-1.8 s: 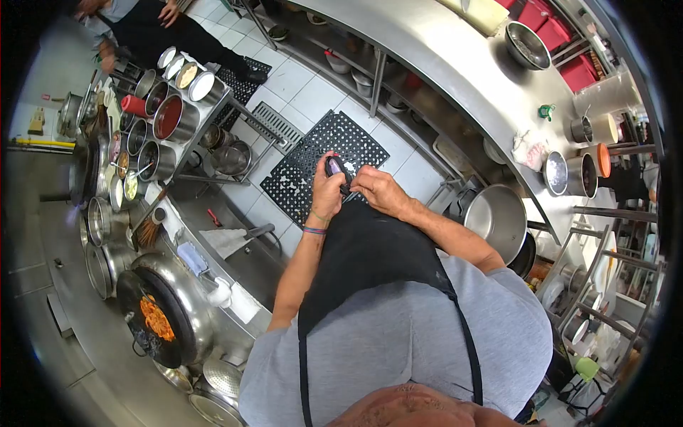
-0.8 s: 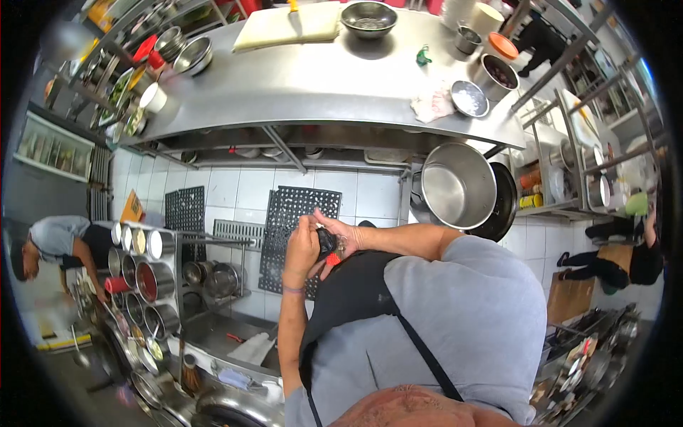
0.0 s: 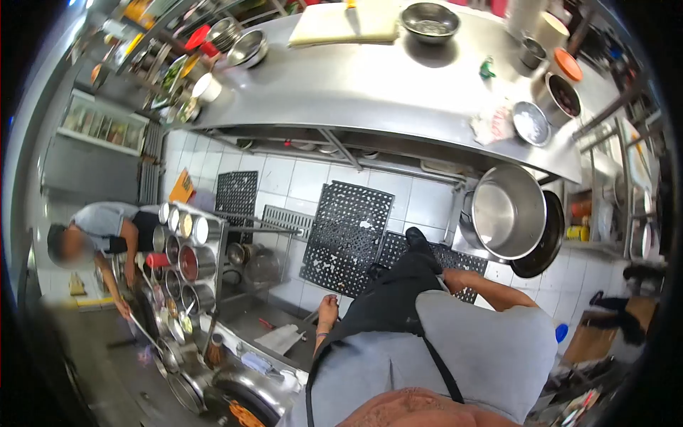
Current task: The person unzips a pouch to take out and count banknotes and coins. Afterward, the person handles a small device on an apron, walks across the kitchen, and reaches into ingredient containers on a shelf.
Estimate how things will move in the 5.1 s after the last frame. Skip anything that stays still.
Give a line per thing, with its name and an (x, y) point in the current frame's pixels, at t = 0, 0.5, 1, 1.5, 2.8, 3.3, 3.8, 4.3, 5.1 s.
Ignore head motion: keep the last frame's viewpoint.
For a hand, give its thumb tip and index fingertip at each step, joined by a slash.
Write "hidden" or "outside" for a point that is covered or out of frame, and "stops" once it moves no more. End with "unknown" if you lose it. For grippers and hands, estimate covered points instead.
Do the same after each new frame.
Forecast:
long steel ladle with wooden grip: hidden hidden hidden (217, 327) (217, 327) (213, 334) (208, 334) (206, 375) (213, 386)
left hand: (333, 297)/(335, 296) (343, 305)/(344, 302) (351, 313)/(351, 311) (293, 334)/(292, 331) (232, 387)/(232, 388) (216, 398)/(227, 400) (217, 398)/(225, 399) (221, 404)/(230, 405) (226, 409)/(234, 409)
right hand: (445, 288)/(443, 285) (423, 262)/(421, 257) (414, 232)/(418, 228) (363, 209)/(372, 203) (253, 326)/(256, 326) (217, 328)/(208, 328) (210, 329)/(208, 328) (175, 355)/(174, 363) (210, 365)/(203, 372)

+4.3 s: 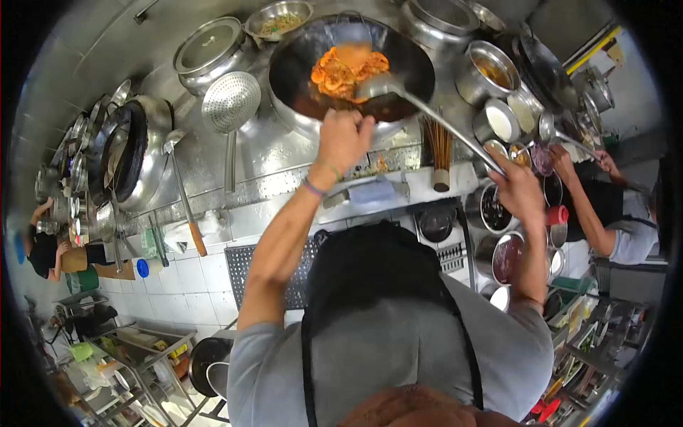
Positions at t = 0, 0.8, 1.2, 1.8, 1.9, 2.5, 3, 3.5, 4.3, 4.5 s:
long steel ladle with wooden grip: (432, 115) (415, 94) (400, 106) (369, 77) (390, 82) (411, 115) (400, 83) (397, 96) (451, 148) (448, 158)
left hand: (373, 123)/(359, 131) (362, 108)/(351, 115) (364, 109)/(353, 115) (359, 114)/(356, 110) (359, 113)/(357, 110) (372, 124)/(361, 130) (369, 153)/(354, 163) (365, 111)/(353, 115) (377, 110)/(367, 116) (377, 109)/(369, 114)
right hand: (493, 172)/(490, 148) (431, 166)/(437, 142) (413, 167)/(419, 146) (413, 110)/(402, 90) (441, 117)/(429, 94) (458, 166)/(456, 144) (441, 134)/(439, 112) (423, 160)/(427, 140) (454, 186)/(457, 176) (442, 132)/(444, 131)

